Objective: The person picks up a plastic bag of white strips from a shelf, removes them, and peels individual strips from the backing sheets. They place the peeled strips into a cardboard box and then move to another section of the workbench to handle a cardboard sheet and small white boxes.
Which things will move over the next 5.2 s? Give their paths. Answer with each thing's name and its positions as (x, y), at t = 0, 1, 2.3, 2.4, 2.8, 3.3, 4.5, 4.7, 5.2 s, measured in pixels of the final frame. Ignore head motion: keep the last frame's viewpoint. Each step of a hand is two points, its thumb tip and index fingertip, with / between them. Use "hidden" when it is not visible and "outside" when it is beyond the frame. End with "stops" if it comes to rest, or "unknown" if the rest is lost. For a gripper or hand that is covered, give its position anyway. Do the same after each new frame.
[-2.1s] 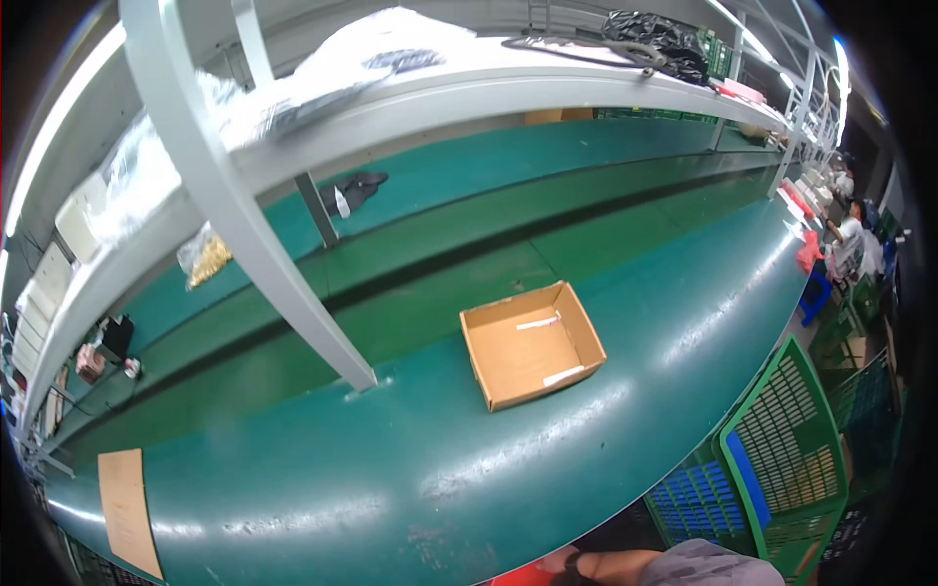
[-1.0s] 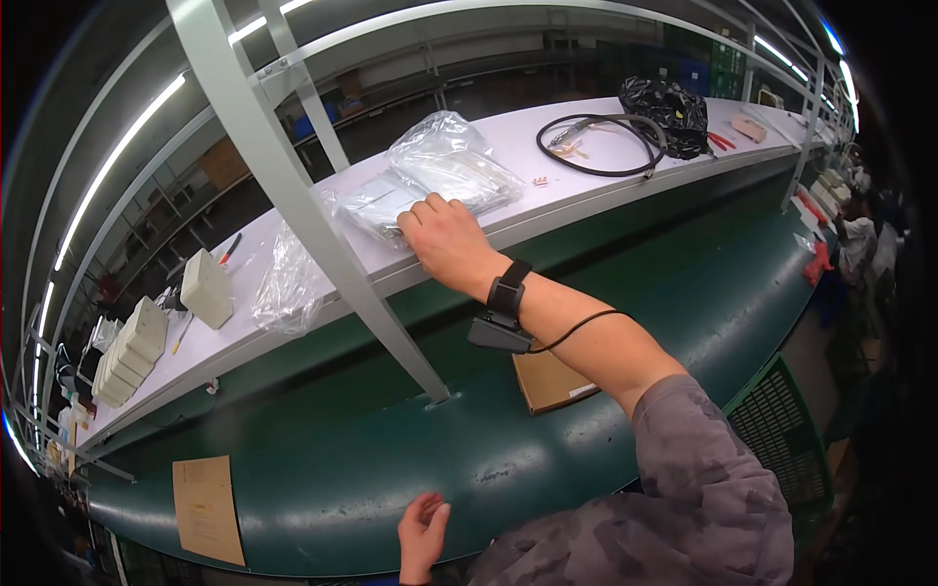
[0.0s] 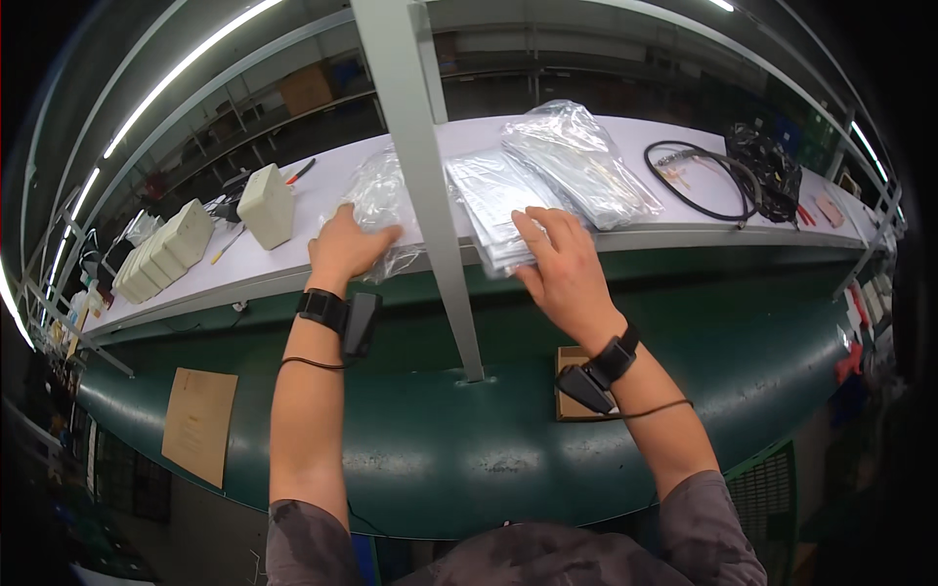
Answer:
open cardboard box: (575, 381) (592, 399) (606, 422) stops
clear plastic bag: (378, 208) (460, 456) (534, 488) (532, 482) (532, 493) (543, 472) (520, 496) (492, 498) (404, 446)
stack of white strip sheets: hidden (464, 431) (529, 491) (518, 484) (502, 479) (500, 485) (490, 485) (488, 497) (518, 516)
left hand: (362, 207)/(336, 196) (451, 495)/(436, 486) (514, 512)/(514, 511) (524, 521)/(526, 526) (533, 561)/(512, 532) (497, 521)/(477, 512) (451, 525)/(448, 522) (397, 485)/(401, 484) (316, 433)/(317, 430)
right hand: (525, 264)/(524, 225) (636, 416)/(637, 408) (542, 518)/(541, 513) (520, 505)/(519, 499) (516, 500)/(524, 484) (522, 507)/(522, 497) (506, 483)/(497, 478) (503, 490)/(490, 486) (527, 500)/(510, 490)

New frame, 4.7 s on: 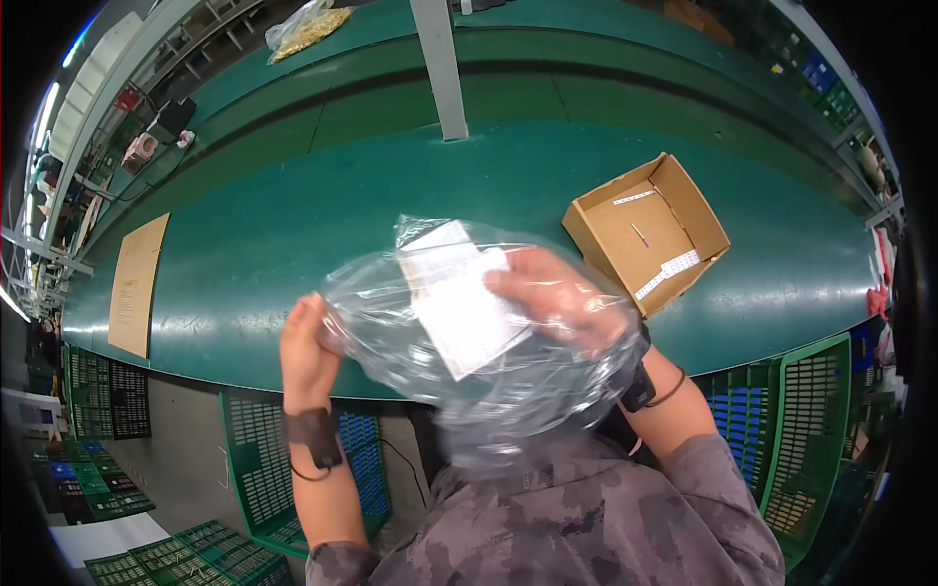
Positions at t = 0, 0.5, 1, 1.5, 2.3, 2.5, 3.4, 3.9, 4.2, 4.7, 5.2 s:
clear plastic bag: (476, 337) (357, 270) (339, 244) (327, 244) (338, 252) stops
stack of white strip sheets: (462, 300) (526, 331) (491, 269) (485, 274) (494, 271) (494, 263) (476, 238) stops
single white strip sheet: hidden hidden hidden hidden hidden hidden (560, 281) (574, 287) (532, 282) (523, 294) (521, 303)
left hand: (317, 299)/(324, 300) (236, 252)/(241, 250) (227, 274)/(205, 266) (379, 270)/(352, 241) (470, 239)/(450, 232) (452, 224)/(451, 213) (551, 268)/(551, 264) (574, 291)/(563, 235) (564, 323)/(558, 284) (513, 327)/(508, 306) (490, 361)/(492, 340)
right hand: (493, 283)/(468, 285) (548, 291)/(507, 274) (526, 287)/(526, 280) (541, 304)/(555, 280) (504, 296)/(527, 237) (523, 292)/(546, 236) (639, 242)/(647, 210) (605, 257)/(592, 270) (579, 284)/(562, 292) (550, 308)/(534, 313) (641, 342)/(640, 330)

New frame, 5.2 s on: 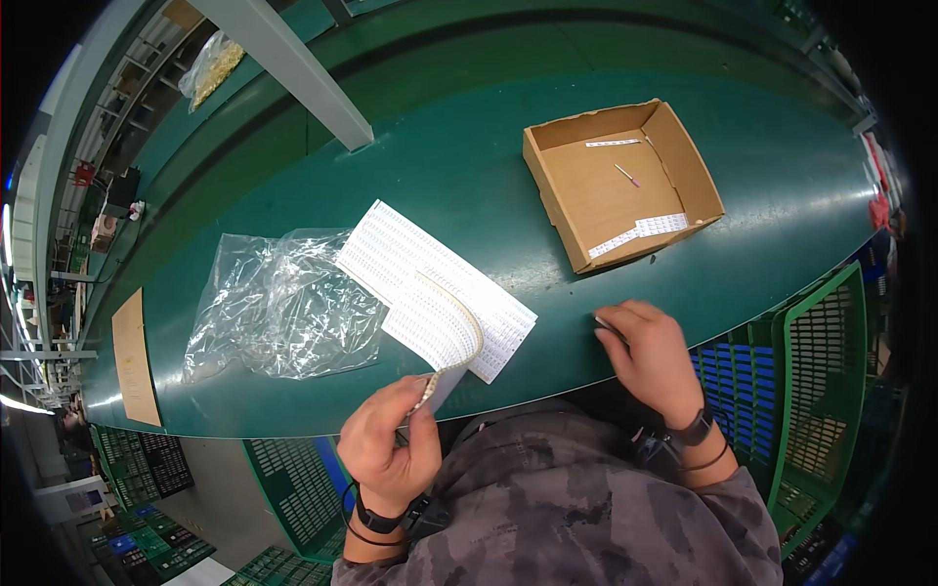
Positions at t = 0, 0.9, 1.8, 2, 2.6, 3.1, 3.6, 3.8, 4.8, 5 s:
single white strip sheet: (440, 334) (450, 331) (453, 324) (449, 325) (439, 365) (469, 378) (477, 384) (481, 381) (522, 385) (544, 357)
thin white edge strip: (602, 322) hidden hidden hidden hidden (633, 342) stops
thin white strip with tape tail: hidden hidden hidden hidden (400, 300) (441, 220) (535, 252) (554, 286) (558, 332) (602, 317)
left hand: (419, 401)/(410, 386) (483, 412)/(494, 402) (494, 404)/(491, 382) (493, 395)/(489, 381) (427, 309)/(413, 300) (429, 342)/(410, 334) (418, 349)/(397, 337) (422, 348)/(402, 337) (478, 373)/(476, 369) (472, 350)/(468, 345)
right hand: (607, 331)/(605, 316) (445, 282)/(451, 253) (437, 255)/(437, 227) (431, 246)/(438, 227) (445, 288)/(451, 284) (468, 272)/(474, 276) (489, 307)/(489, 297) (493, 312)/(487, 303) (561, 336)/(555, 332) (604, 322)/(600, 318)

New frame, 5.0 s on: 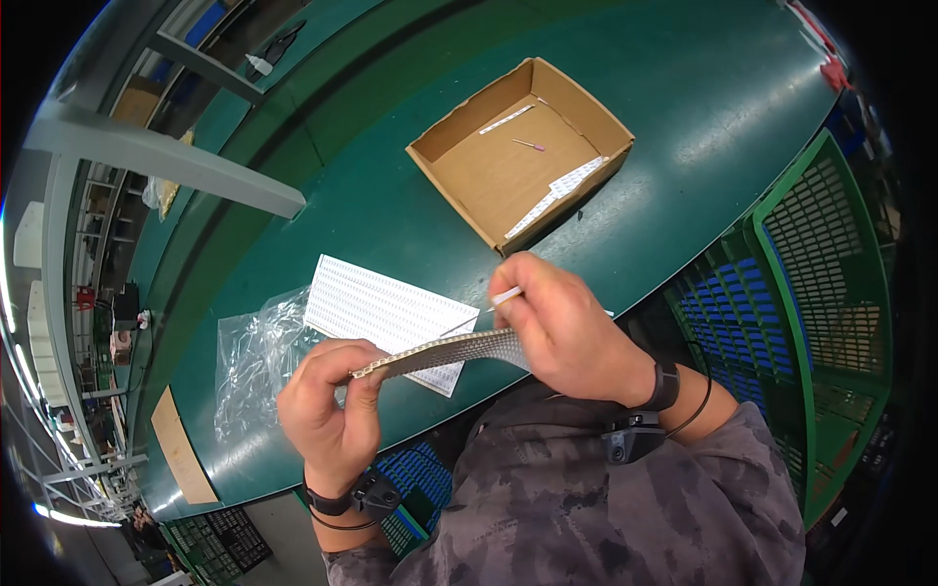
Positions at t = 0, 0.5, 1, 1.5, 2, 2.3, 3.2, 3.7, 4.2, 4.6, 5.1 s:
single white strip sheet: (447, 352) (476, 317) (425, 281) (390, 306) (419, 303) (430, 308) (382, 319) (463, 304) (486, 248) (412, 183) (502, 208)
thin white edge strip: (577, 305) (577, 305) (577, 305) (577, 305) (597, 353) (614, 303) (645, 161) stops
thin white strip with tape tail: (506, 296) (680, 286) (694, 328) (614, 318) hidden hidden (641, 118) stops
small white strip piece: hidden hidden hidden hidden hidden hidden hidden hidden hidden (513, 183) (510, 94)
left hand: (380, 362)/(369, 360) (358, 317)/(354, 310) (313, 317)/(317, 309) (295, 331)/(305, 326) (341, 336)/(338, 335) (355, 330)/(348, 326) (323, 346)/(279, 339) (457, 310)/(432, 278) (471, 241)/(459, 229) (496, 240)/(479, 225) (495, 192)/(478, 182)
right hand: (510, 300)/(505, 298) (687, 289)/(681, 291) (714, 316)/(712, 317) (605, 296)/(602, 277) (611, 332)/(601, 321) (658, 256)/(656, 256) (455, 310)/(449, 290) (470, 275)/(459, 265) (488, 207)/(480, 200) (484, 155)/(488, 168) (503, 163)/(487, 149)

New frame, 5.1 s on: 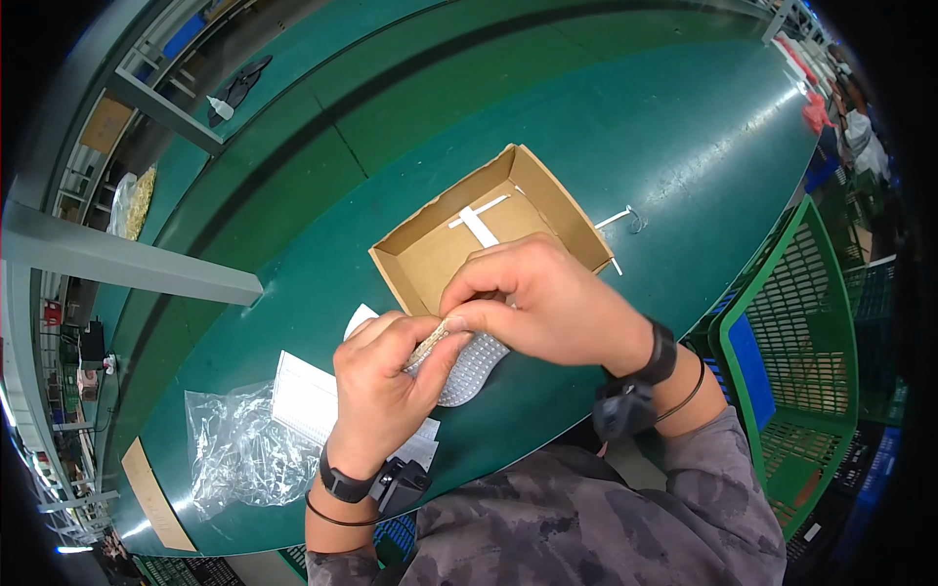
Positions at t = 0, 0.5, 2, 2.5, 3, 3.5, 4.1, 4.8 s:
single white strip sheet: (462, 363) (460, 369) (442, 382) (455, 361) (445, 374) (394, 350) (461, 372) (469, 389)
left hand: (456, 337)/(438, 331) (466, 352)/(424, 327) (447, 376)/(418, 363) (457, 358)/(431, 336) (440, 354)/(405, 334) (462, 380)/(443, 375) (448, 362)/(423, 351) (457, 369)/(426, 353)
right hand: (465, 318)/(448, 294) (475, 221)/(477, 199) (472, 228)/(476, 223) (457, 326)/(459, 322) (472, 247)/(477, 228) (465, 321)/(464, 316) (457, 344)/(457, 338) (459, 350)/(455, 342)

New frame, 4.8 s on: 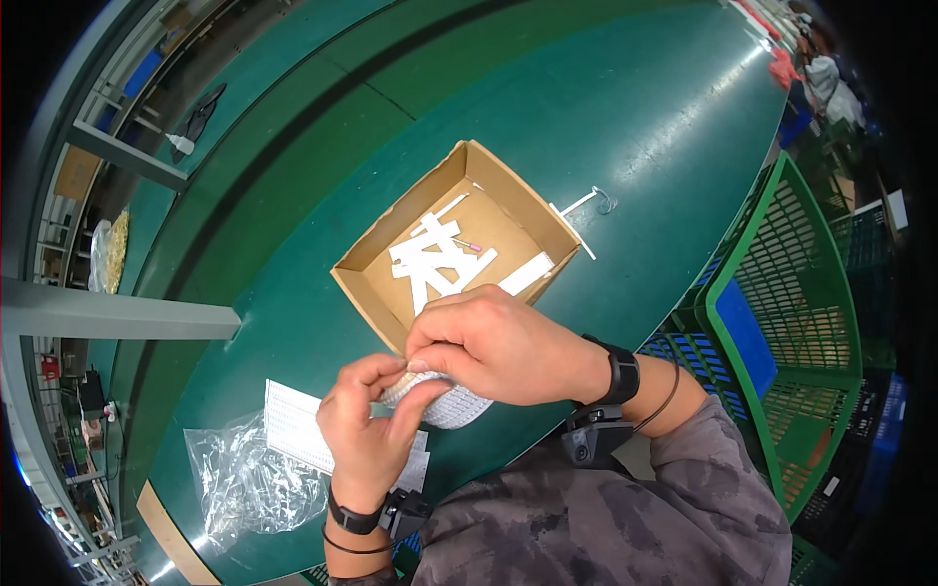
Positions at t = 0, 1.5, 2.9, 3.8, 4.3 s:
single white strip sheet: (444, 400) (479, 328) hidden (488, 326) (454, 266)
left hand: (431, 381)/(396, 369) (448, 328)/(435, 332) (437, 319)/(431, 323) (452, 322)/(439, 333) (498, 367)/(478, 367)
right hand: (427, 362)/(423, 355) (430, 219)/(426, 200) (450, 267)/(439, 260) (465, 264)/(461, 263) (454, 206)/(462, 207)

